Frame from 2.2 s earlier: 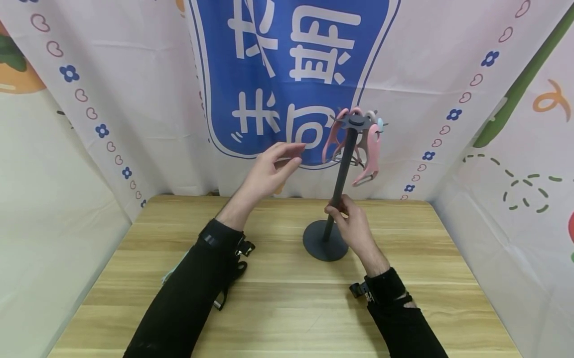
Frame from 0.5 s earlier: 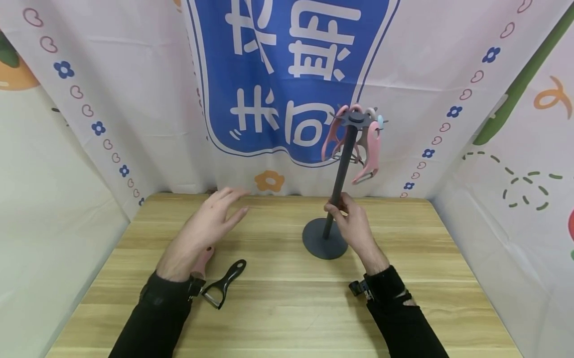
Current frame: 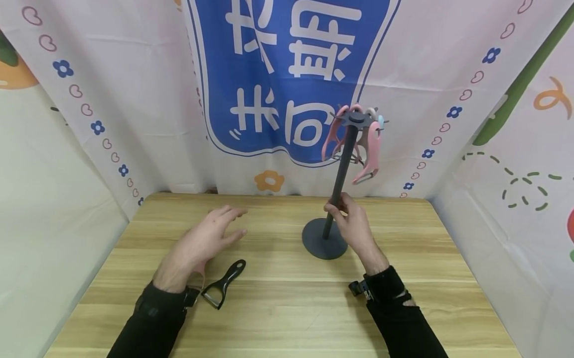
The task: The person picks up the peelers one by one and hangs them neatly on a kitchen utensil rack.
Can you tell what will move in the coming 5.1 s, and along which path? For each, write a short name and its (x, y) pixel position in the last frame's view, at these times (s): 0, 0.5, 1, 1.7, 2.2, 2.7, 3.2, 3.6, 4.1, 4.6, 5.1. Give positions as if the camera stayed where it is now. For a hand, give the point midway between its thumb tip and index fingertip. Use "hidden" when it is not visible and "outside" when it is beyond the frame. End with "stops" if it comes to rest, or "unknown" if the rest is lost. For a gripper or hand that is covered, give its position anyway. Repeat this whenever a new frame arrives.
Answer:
dark gray utensil rack: (339, 183) (339, 183) (339, 183) (339, 183) (339, 183) (339, 183) (339, 182) (332, 185) (324, 188) stops
black peeler: (224, 281) (224, 281) (224, 281) (225, 282) (229, 273) (235, 255) (240, 241) (242, 239) (244, 237) (250, 230) (260, 221)
left hand: (239, 221) (239, 240) (235, 260) (226, 274) (226, 268) (233, 252) (237, 239) (237, 234) (240, 232) (245, 224) (255, 215)
right hand: (319, 204) (319, 204) (319, 204) (318, 204) (318, 204) (318, 204) (318, 204) (312, 207) (305, 210) stops

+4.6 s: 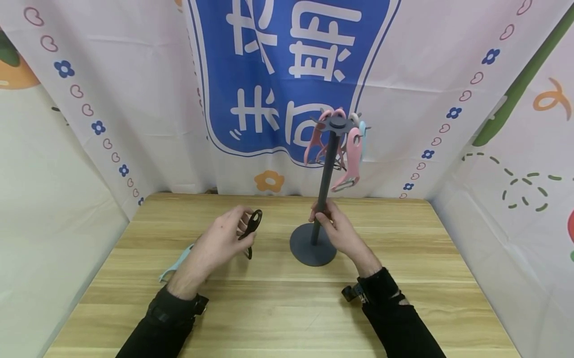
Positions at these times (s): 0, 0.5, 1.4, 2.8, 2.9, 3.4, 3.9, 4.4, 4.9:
black peeler: (250, 230) (260, 221) (276, 198) (291, 155) (291, 153) (296, 140) (302, 131) (309, 130) (314, 134)
left hand: (246, 224) (255, 215) (271, 192) (284, 150) (285, 147) (290, 134) (297, 125) (305, 123) (309, 128)

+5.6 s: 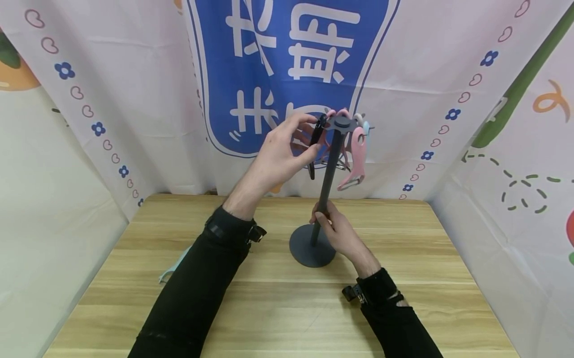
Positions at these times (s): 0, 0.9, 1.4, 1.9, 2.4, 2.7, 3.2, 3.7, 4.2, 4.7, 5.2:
left hand: (310, 136) (290, 153) (274, 168) (254, 179) (233, 189) (223, 194) (211, 203) (203, 211) (193, 226) (186, 241) (182, 254)

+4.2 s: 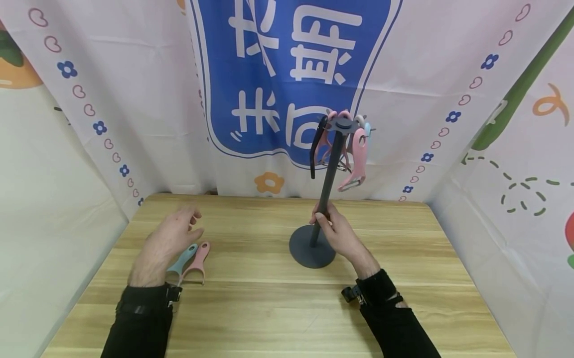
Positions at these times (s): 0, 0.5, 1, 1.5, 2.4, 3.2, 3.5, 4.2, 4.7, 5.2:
light blue peeler: (180, 263) (180, 263) (180, 263) (180, 261) (186, 236) (193, 212) (197, 206) (208, 200) (226, 197) (243, 193)
left hand: (194, 225) (186, 241) (182, 254) (180, 258) (186, 235) (193, 207) (196, 201) (209, 194) (225, 191) (243, 188)

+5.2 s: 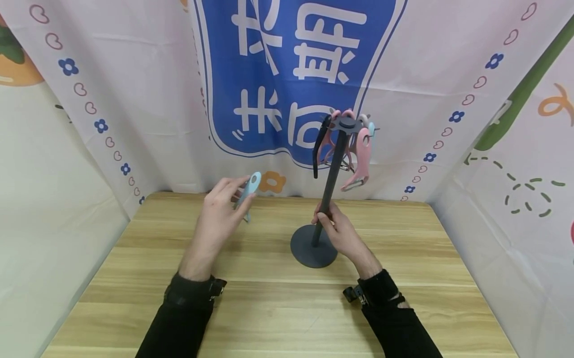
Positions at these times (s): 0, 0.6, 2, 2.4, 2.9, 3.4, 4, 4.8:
light blue peeler: (248, 193) (269, 186) (299, 157) (309, 149) (318, 142) (321, 144) (323, 148) (325, 150)
left hand: (245, 187) (266, 181) (294, 152) (305, 142) (315, 136) (317, 139) (317, 144) (287, 160)

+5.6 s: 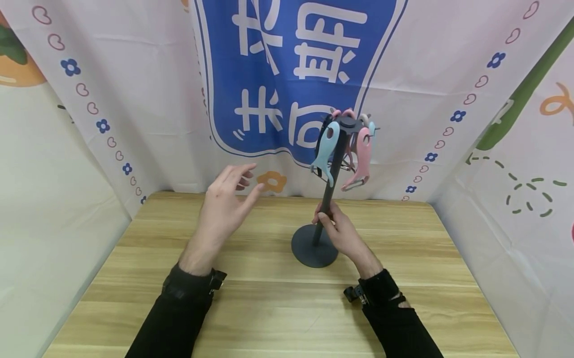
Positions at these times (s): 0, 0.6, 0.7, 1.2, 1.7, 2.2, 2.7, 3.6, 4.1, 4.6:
pink peeler: (202, 261) (202, 261) (202, 261) (202, 261) (202, 261) (202, 261) (203, 260) (208, 250) (213, 234) (219, 219)
left hand: (252, 177) (230, 191) (227, 193) (217, 207) (213, 224) (204, 239) (196, 259) (204, 244) (207, 228) (216, 213)

